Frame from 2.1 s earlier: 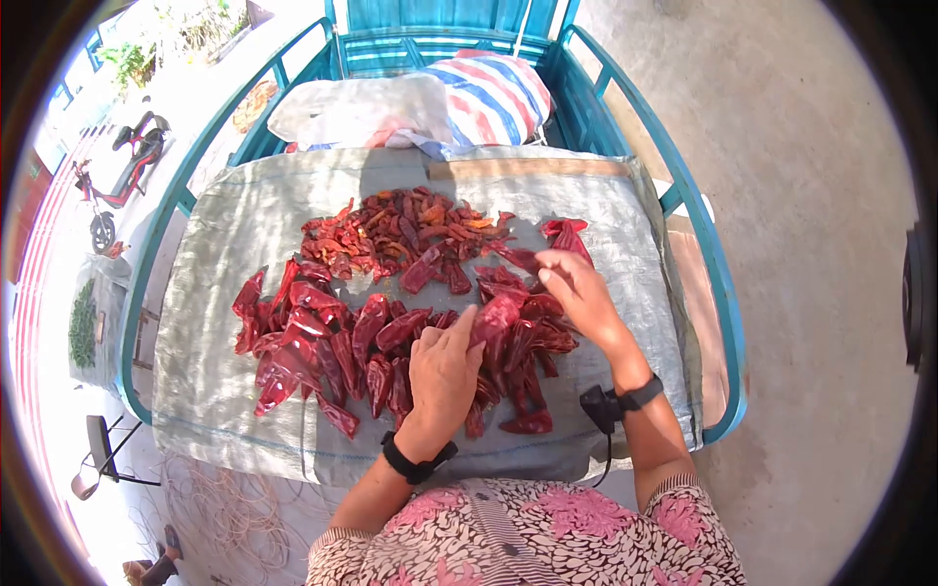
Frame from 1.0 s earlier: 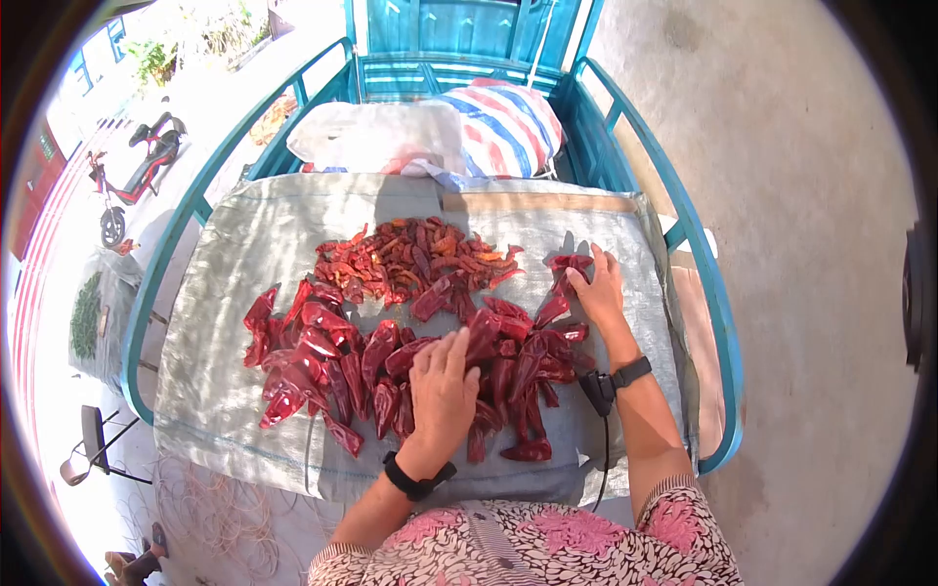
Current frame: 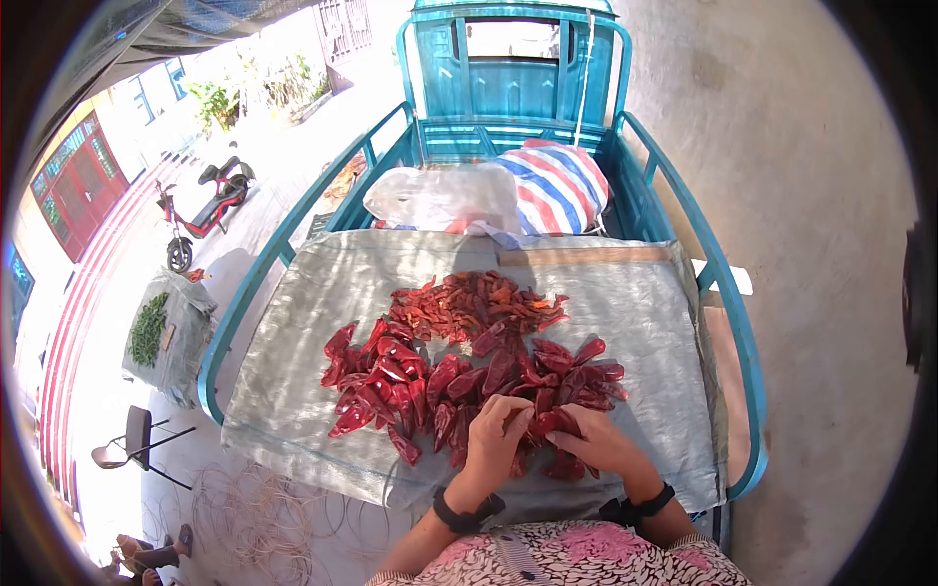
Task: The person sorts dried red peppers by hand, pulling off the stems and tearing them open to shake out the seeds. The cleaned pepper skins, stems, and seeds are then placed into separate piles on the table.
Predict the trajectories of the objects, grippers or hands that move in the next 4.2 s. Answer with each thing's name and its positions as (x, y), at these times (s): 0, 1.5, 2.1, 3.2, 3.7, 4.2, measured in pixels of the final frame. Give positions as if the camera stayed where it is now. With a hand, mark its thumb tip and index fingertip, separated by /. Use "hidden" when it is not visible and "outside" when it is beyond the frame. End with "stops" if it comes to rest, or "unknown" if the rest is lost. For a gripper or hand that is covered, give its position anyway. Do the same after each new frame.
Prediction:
stubby glossy red pepper: hidden hidden (614, 373) (626, 328) stops
long dried red pepper: (589, 350) (589, 350) (589, 350) (591, 344) (629, 363) (622, 366)
left hand: (534, 417)/(528, 398) (537, 464)/(540, 451) (431, 404)/(458, 404) (424, 400)/(443, 387) (420, 397)/(445, 383) (496, 376)/(514, 357)
right hand: (550, 438)/(548, 419) (543, 429)/(540, 420) (616, 380)/(624, 362) (596, 357)/(592, 340) (632, 370)/(637, 347) (592, 389)/(586, 369)

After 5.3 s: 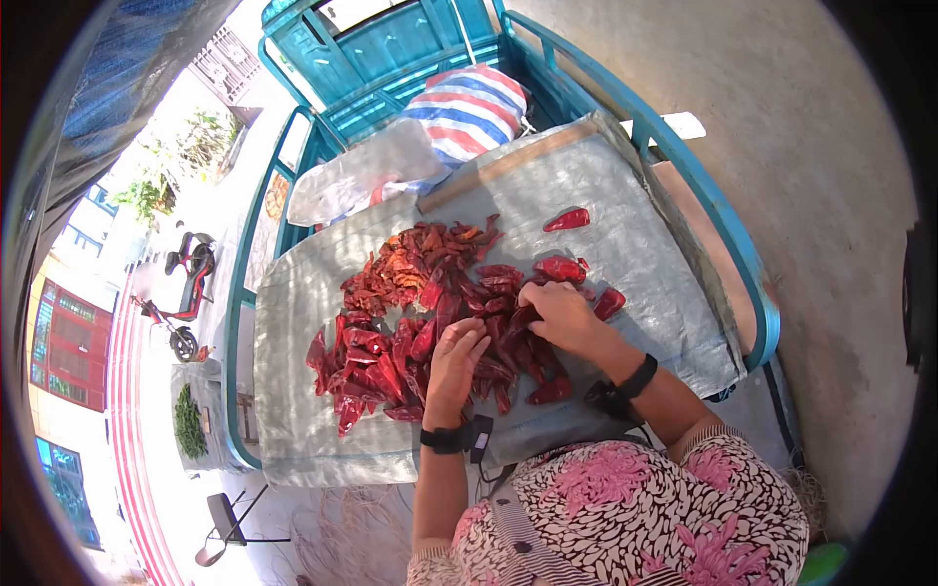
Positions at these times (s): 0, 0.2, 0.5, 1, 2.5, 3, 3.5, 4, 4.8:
dark red dried pepper: (523, 315) (542, 282) (558, 270) (558, 270) hidden hidden hidden hidden hidden
dark red dried pepper: hidden (480, 330) (509, 320) (523, 350) (516, 332) hidden hidden hidden hidden
left hand: (471, 333)/(473, 319) (498, 333)/(483, 315) (507, 334)/(497, 309) (520, 370)/(514, 336) (508, 345)/(509, 335) (509, 345)/(512, 333) (504, 342)/(477, 298) (496, 336)/(454, 300) (502, 346)/(478, 316)
right hand: (535, 323)/(529, 304) (545, 298)/(554, 275) (536, 324)/(537, 298) (528, 339)/(533, 326) (528, 332)/(532, 322) (547, 283)/(533, 267) (564, 274)/(552, 253) (550, 308)/(537, 294) (522, 320)/(527, 300)

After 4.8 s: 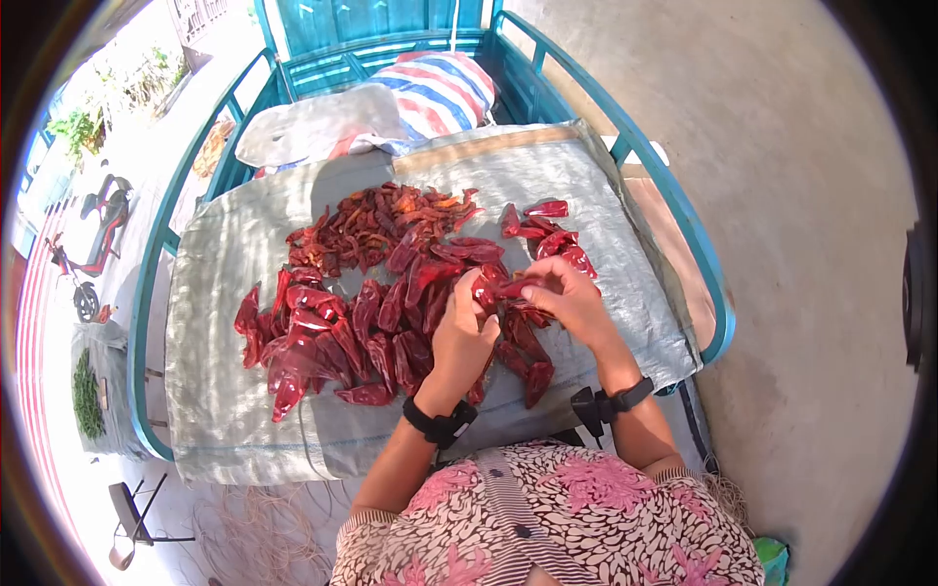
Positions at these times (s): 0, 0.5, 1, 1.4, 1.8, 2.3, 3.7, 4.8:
slender pointed red pepper: (516, 289) (513, 301) (499, 234) (487, 183) stops
red pepper with orange patch: (485, 290) (489, 283) (492, 276) (552, 265) (550, 249) stops
tapered dark red pepper: hidden hidden hidden hidden hidden hidden (510, 273) (579, 296)
left hand: (495, 319)/(472, 283) (502, 320)/(489, 311) (501, 319)/(502, 300) (507, 323)/(505, 307) (508, 312)/(504, 308) (458, 307)/(447, 281) (461, 313)/(439, 290) (462, 329)/(446, 292)
right hand: (526, 291)/(527, 273) (516, 287)/(520, 270) (546, 283)/(548, 264) (555, 280)/(561, 264) (538, 315)/(539, 293) (528, 259)/(532, 227) (524, 288)/(519, 265) (485, 290)/(480, 266)

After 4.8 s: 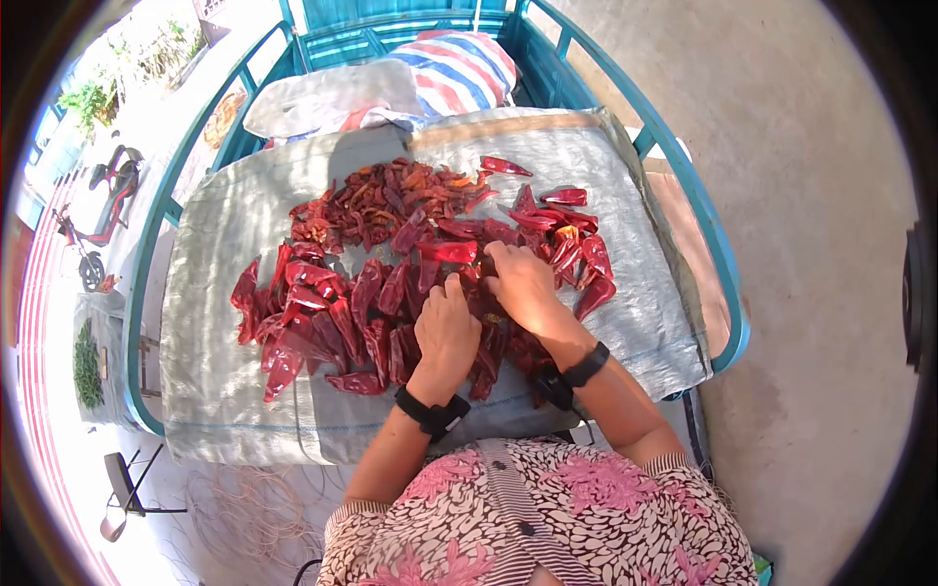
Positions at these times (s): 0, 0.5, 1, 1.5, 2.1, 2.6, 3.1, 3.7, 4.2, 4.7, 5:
bright red dried pepper: (448, 252) (448, 252) (448, 252) (448, 252) (450, 263) (446, 286) (444, 298) hidden hidden hidden hidden
narrow dark red pepper: hidden hidden hidden hidden hidden hidden hidden hidden (472, 310) (477, 292) (526, 300)
left hand: (466, 316)/(452, 277) (471, 320)/(464, 294) (477, 303)/(458, 281) (463, 291)/(449, 256) (438, 275)/(433, 260) (434, 307)/(429, 290) (436, 319)/(428, 296) (456, 342)/(450, 321) (472, 326)/(453, 314) (467, 308)/(467, 297) (477, 336)/(485, 313)
right hand: (494, 277)/(491, 251) (547, 229)/(553, 205) (509, 258)/(510, 236) (517, 234)/(514, 215) (526, 238)/(521, 219) (467, 233)/(468, 224) (448, 309)/(446, 288) (463, 282)/(464, 271) (499, 303)/(498, 286) (530, 274)/(526, 255) (538, 297)/(535, 281)

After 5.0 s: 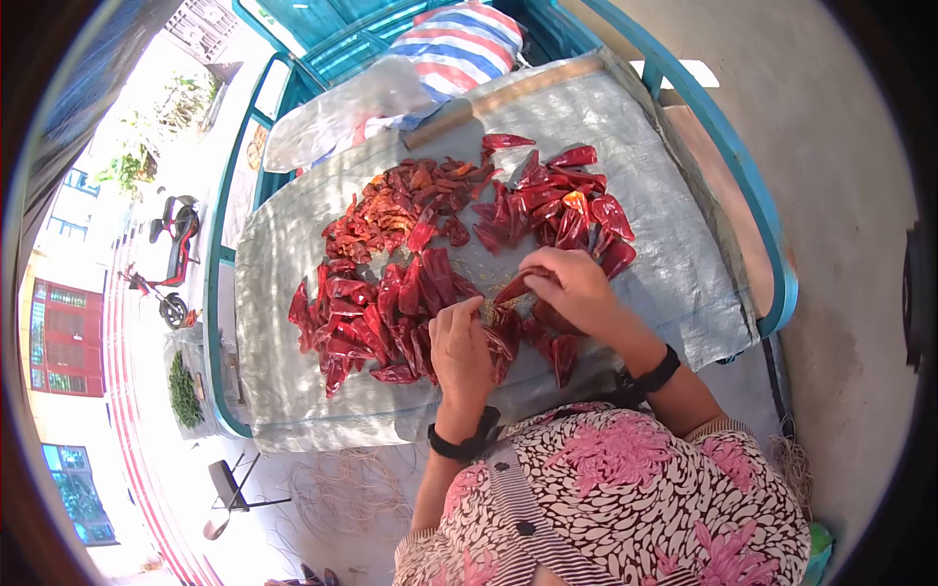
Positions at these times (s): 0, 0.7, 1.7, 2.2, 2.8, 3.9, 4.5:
large dark red pepper: hidden (494, 318) (482, 287) (482, 287) (482, 287) hidden hidden
dark red dried pepper: hidden hidden hidden (505, 330) (516, 322) (500, 306) hidden
left hand: (479, 325)/(482, 303) (487, 320)/(477, 313) (498, 334)/(477, 316) (507, 349)/(496, 330) (519, 335)/(506, 308) (504, 325)/(499, 313) (513, 338)/(505, 326)
right hand: (527, 283)/(524, 266) (509, 326)/(500, 300) (513, 279)/(514, 265) (533, 316)/(535, 300) (531, 299)/(528, 286) (524, 316)/(520, 292) (559, 316)/(562, 288)

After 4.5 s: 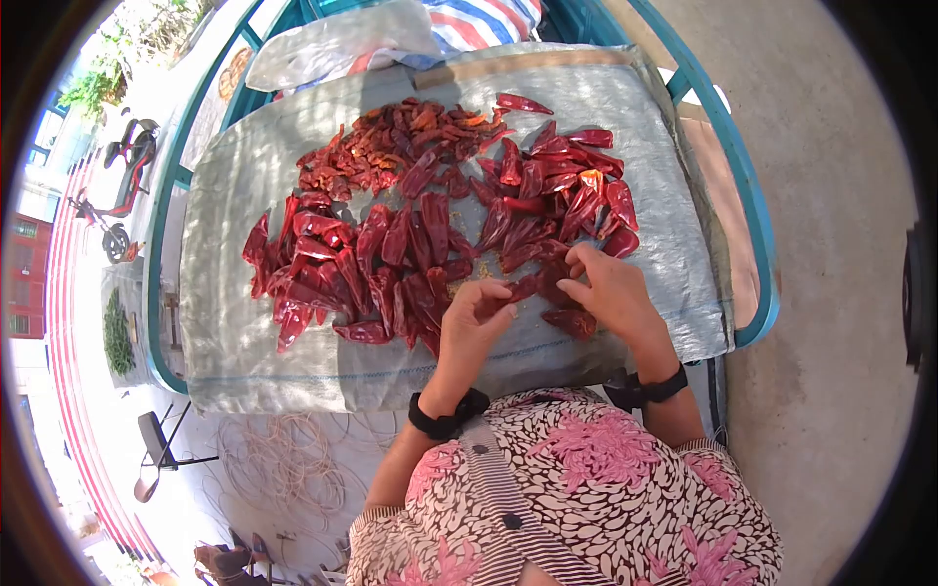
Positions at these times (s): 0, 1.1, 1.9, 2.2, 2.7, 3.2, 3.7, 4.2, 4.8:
dark red dried pepper: (569, 321) (556, 333) (470, 292) (486, 291) hidden hidden hidden hidden hidden
dark red dried pepper: hidden hidden hidden hidden hidden hidden hidden (458, 244) (492, 263)
left hand: (514, 308)/(507, 293) (497, 305)/(498, 285) (460, 305)/(451, 288) (444, 284)/(443, 269) (479, 279)/(479, 268) (456, 261)/(453, 242) (473, 306)/(483, 292) (461, 260)/(471, 238) (483, 272)/(482, 255)
right hand: (563, 291)/(570, 264) (572, 341)/(547, 333) (464, 302)/(462, 278) (522, 271)/(528, 261) (493, 276)/(493, 252) (513, 273)/(512, 240) (511, 246)/(512, 242) (531, 240)/(528, 220) (510, 254)/(503, 233)

